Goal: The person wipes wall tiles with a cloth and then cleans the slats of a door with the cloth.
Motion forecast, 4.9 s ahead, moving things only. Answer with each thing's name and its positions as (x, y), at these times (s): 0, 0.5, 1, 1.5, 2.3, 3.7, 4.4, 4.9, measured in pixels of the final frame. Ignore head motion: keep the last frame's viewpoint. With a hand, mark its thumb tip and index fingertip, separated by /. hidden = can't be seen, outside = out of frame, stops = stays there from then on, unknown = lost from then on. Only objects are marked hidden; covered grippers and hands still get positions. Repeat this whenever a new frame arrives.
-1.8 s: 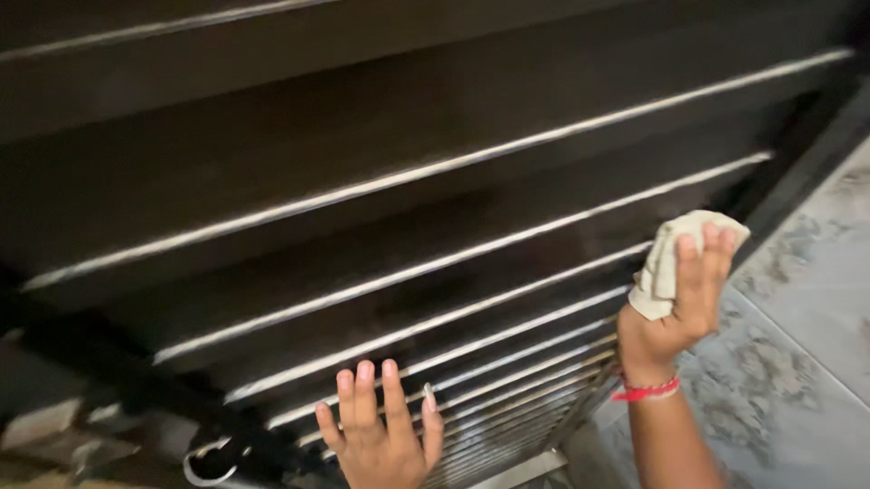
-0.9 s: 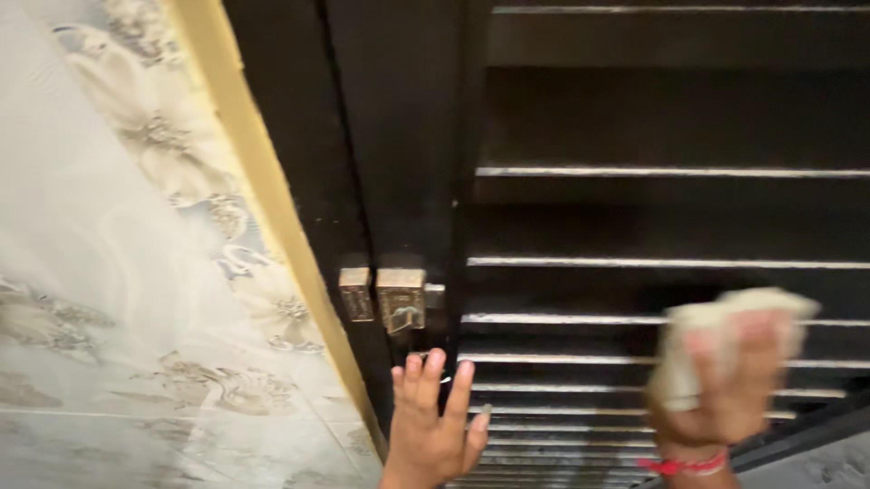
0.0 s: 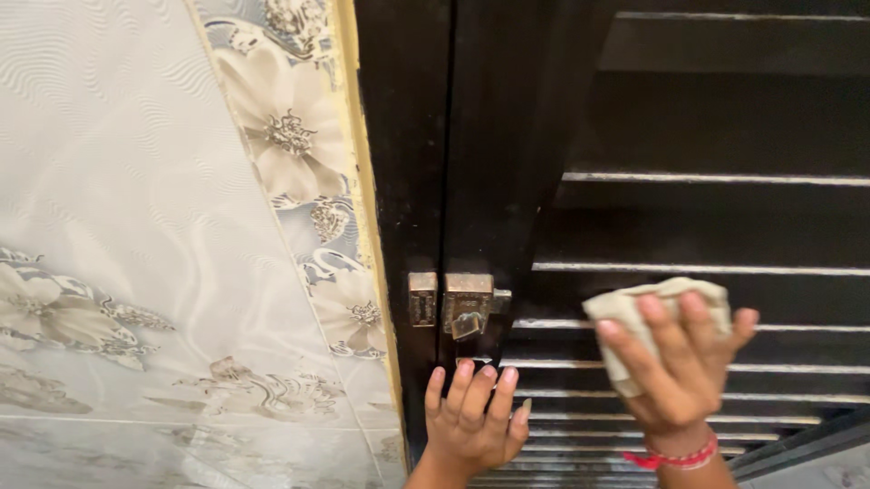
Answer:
off-white cleaning cloth: (655, 326) (568, 326) (656, 344) (605, 343) (721, 357) (611, 367) (687, 361) (594, 373)
left hand: (522, 410)/(509, 370) (524, 408)/(511, 365) (518, 399)/(514, 364) (516, 411)/(504, 370) (526, 425)/(507, 373) (532, 419)/(504, 366) (534, 415)/(501, 361) (539, 429)/(496, 369)
right hand: (598, 334)/(602, 324) (513, 348)/(523, 315) (619, 358)/(606, 334) (554, 362)/(564, 334) (664, 353)/(669, 344) (577, 370)/(591, 347) (652, 363)/(654, 348) (556, 383)/(572, 360)

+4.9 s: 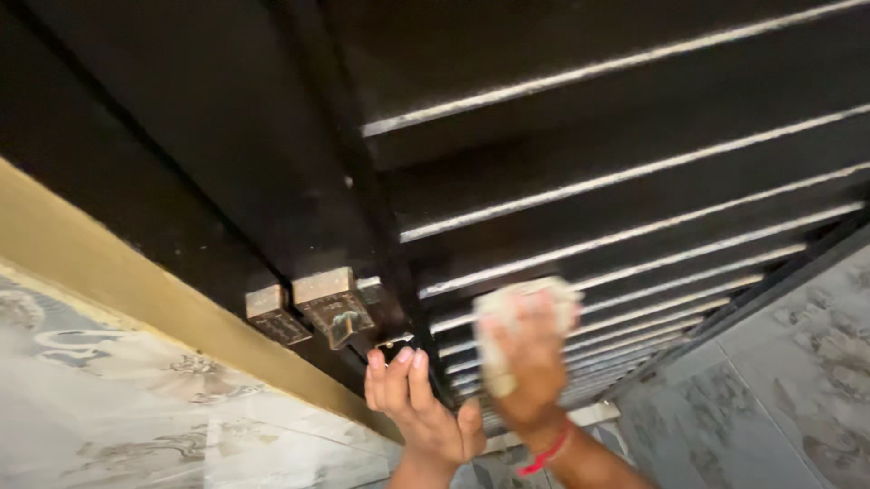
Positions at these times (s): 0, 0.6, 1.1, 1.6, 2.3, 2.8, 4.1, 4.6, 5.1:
off-white cleaning cloth: (523, 323) (653, 277) (632, 274) (613, 289) (771, 237) (684, 250) (857, 210) (667, 257) (810, 226)
left hand: (472, 405)/(414, 356) (460, 404)/(421, 352) (463, 407)/(431, 351) (467, 400)/(422, 349) (572, 370)/(549, 328) (623, 314)/(592, 255) (606, 277)/(594, 234) (606, 280)/(592, 229) (608, 274)/(591, 227)
right hand: (489, 344)/(497, 316) (624, 282)/(624, 269) (620, 272)/(668, 245) (584, 305)/(580, 291) (753, 243)/(807, 216) (668, 268)/(649, 252) (813, 225)/(823, 203) (633, 283)/(639, 258) (754, 243)/(770, 226)

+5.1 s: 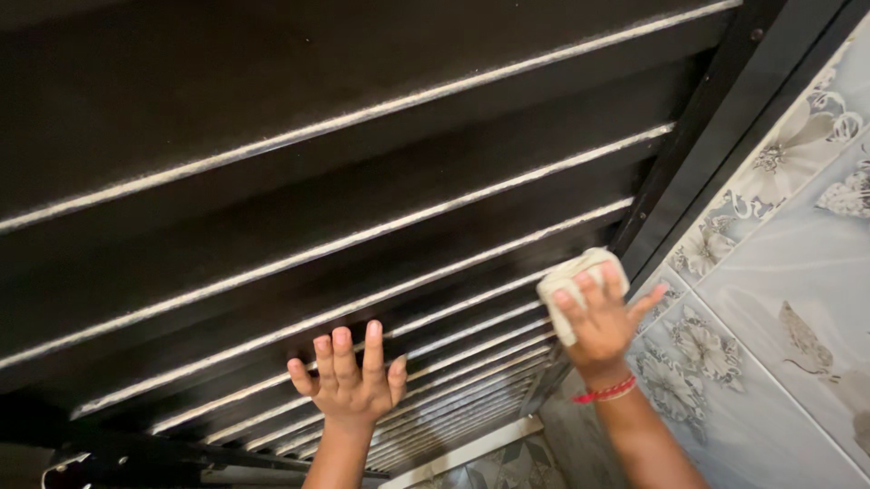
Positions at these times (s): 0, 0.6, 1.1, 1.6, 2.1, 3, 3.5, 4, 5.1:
off-white cleaning cloth: (582, 288) (481, 333) (579, 334) (595, 325) (457, 356) (489, 347) (473, 356) (553, 322) (538, 321)
left hand: (398, 360)/(373, 321) (402, 358)/(377, 320) (403, 366)/(379, 324) (355, 413)/(318, 382) (350, 416)/(324, 386) (351, 404)/(320, 384) (350, 404)/(319, 384) (354, 405)/(330, 378) (345, 420)/(332, 388)
right hand: (547, 304)/(549, 292) (461, 351)/(455, 335) (565, 347)/(560, 327) (582, 331)/(609, 314) (446, 375)/(429, 354) (479, 345)/(502, 324) (459, 371)/(449, 362) (538, 323)/(552, 301) (529, 330)/(544, 304)

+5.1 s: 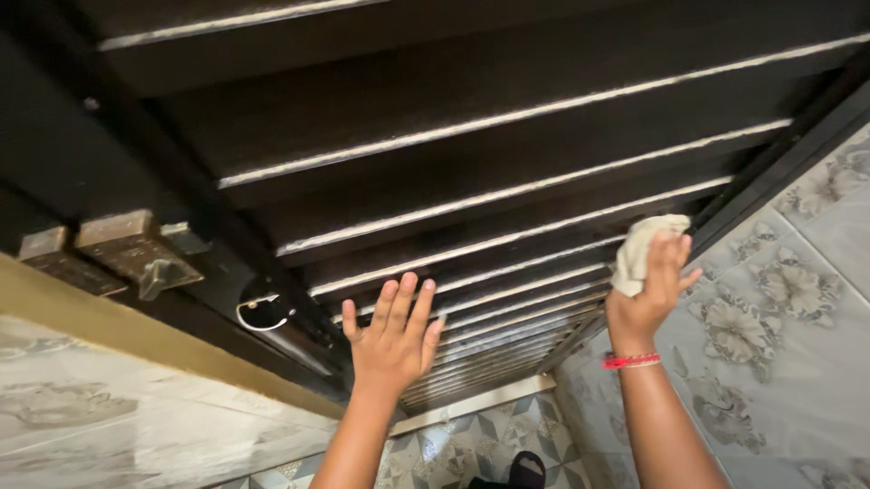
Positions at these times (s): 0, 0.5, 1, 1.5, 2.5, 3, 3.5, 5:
off-white cleaning cloth: (646, 250) (533, 276) (431, 301) (511, 292) (382, 310) (487, 288) (397, 358) (516, 373)
left hand: (436, 317)/(429, 281) (395, 358)/(387, 336) (373, 348)/(341, 322) (363, 346)/(340, 311) (360, 364)/(333, 319) (358, 363)/(339, 318) (345, 389)/(308, 349) (472, 385)/(485, 371)
right hand: (630, 261)/(657, 231) (520, 282)/(552, 253) (411, 319)/(397, 296) (501, 303)/(479, 291) (368, 334)/(349, 310) (472, 303)/(463, 285) (391, 381)/(377, 338) (523, 368)/(539, 335)

